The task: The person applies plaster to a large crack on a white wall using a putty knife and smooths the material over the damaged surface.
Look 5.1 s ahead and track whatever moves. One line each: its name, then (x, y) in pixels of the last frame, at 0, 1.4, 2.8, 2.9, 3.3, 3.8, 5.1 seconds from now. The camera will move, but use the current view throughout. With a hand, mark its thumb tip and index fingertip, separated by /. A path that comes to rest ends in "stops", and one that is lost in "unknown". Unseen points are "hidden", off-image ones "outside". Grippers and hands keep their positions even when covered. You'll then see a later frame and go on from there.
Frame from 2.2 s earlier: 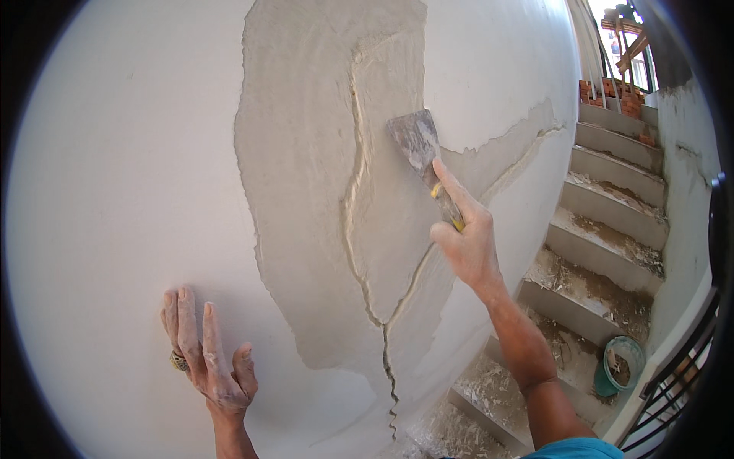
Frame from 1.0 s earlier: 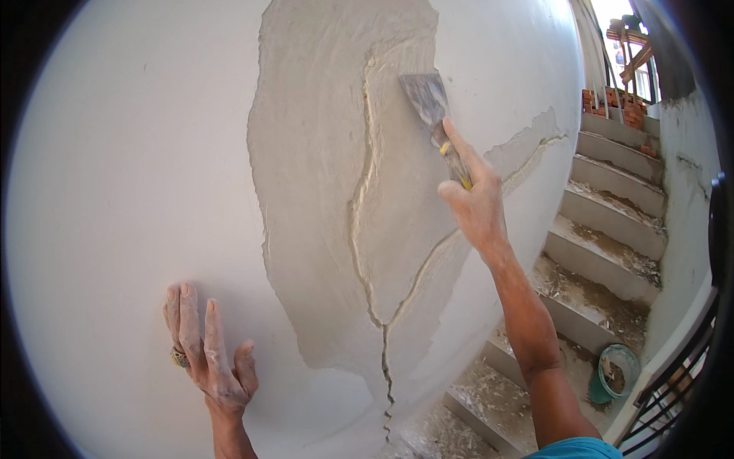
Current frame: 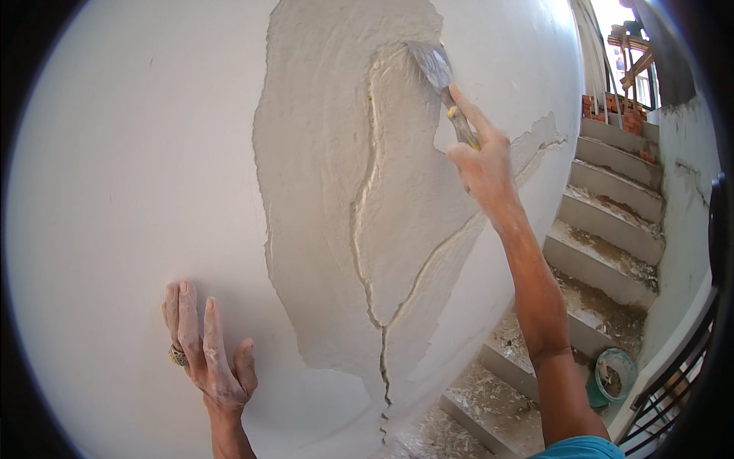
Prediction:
metal putty knife with yellow and black handle: (445, 94) (449, 57) (448, 26) (451, 50) (447, 58) (460, 186) (433, 184)
right hand: (462, 152)/(454, 95) (466, 118)/(457, 64) (463, 80)/(454, 32) (465, 92)/(457, 42) (463, 106)/(453, 53) (467, 237)/(466, 178) (450, 240)/(447, 177)

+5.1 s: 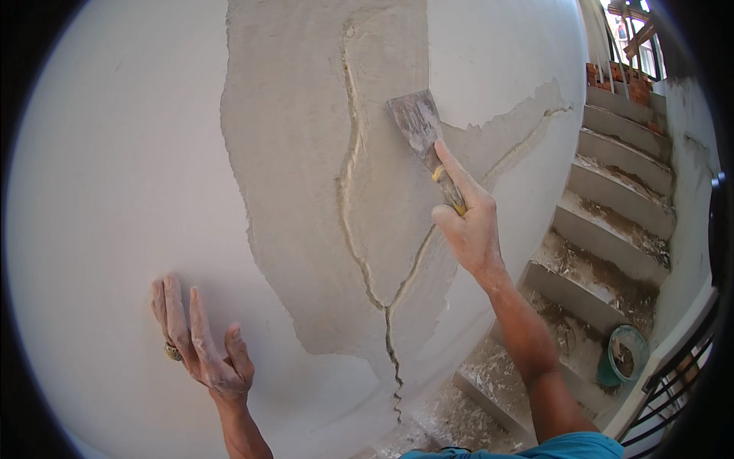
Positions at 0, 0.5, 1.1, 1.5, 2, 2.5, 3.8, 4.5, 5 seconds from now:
metal putty knife with yellow and black handle: (429, 155) (435, 191) (434, 169) (437, 170) (438, 147) (436, 145) (440, 78) (438, 70) (443, 72)
right hand: (450, 214)/(443, 146) (450, 240)/(447, 176) (457, 226)/(446, 162) (457, 220)/(451, 155) (459, 202)/(451, 135) (456, 199)/(449, 133) (466, 140)/(453, 77) (467, 134)/(450, 77) (467, 122)/(455, 64)

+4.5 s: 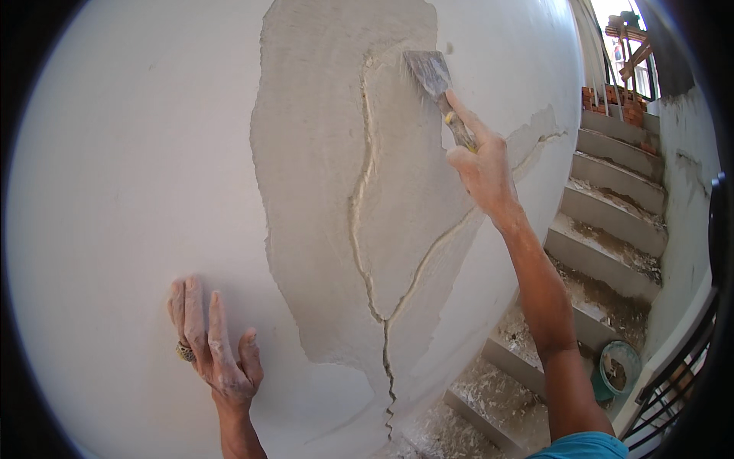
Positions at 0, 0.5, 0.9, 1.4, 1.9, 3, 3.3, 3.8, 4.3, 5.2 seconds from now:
metal putty knife with yellow and black handle: (442, 101) (446, 103) (450, 102) (436, 230) (484, 426) (490, 281) (481, 221) (476, 209) (480, 195) (490, 188)
left hand: (248, 329)/(214, 291) (247, 330)/(213, 292) (243, 331)/(209, 293) (242, 329)/(212, 292) (313, 199)/(295, 125) (313, 343)/(289, 298) (239, 365)/(203, 333) (232, 365)/(193, 335) stops
right hand: (465, 161)/(452, 107) (466, 150)/(456, 95) (462, 146)/(452, 94) (461, 272)/(447, 223) (477, 445)/(490, 420) (496, 318)/(502, 275) (488, 265)/(489, 221) (484, 246)/(483, 201) (486, 237)/(484, 192) (495, 230)/(493, 186)

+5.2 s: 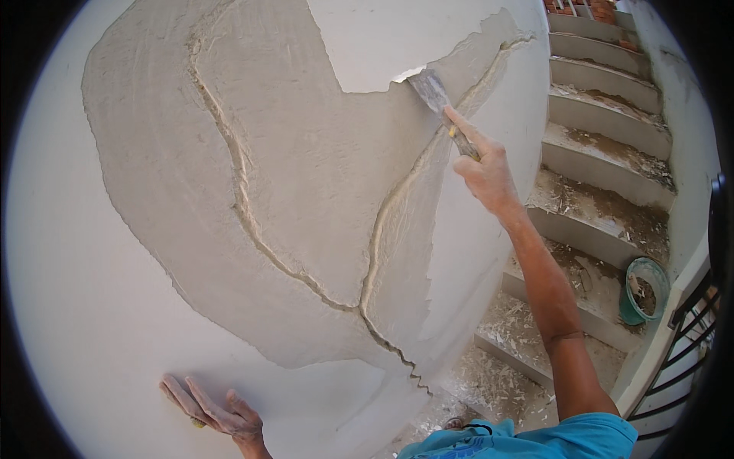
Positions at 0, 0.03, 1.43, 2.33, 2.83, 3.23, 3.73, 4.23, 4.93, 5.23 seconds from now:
metal putty knife with yellow and black handle: (446, 117) (447, 115) (448, 116) (459, 118) (456, 122) (451, 129) (457, 121) (434, 141) (426, 147) (434, 140)
right hand: (466, 165)/(449, 113) (467, 166)/(449, 114) (463, 161)/(454, 110) (470, 155)/(459, 135) (456, 152)/(454, 147) (452, 162)/(450, 154) (454, 149)/(451, 143) (436, 176)/(434, 173) (430, 182)/(425, 181) (435, 176)/(430, 170)

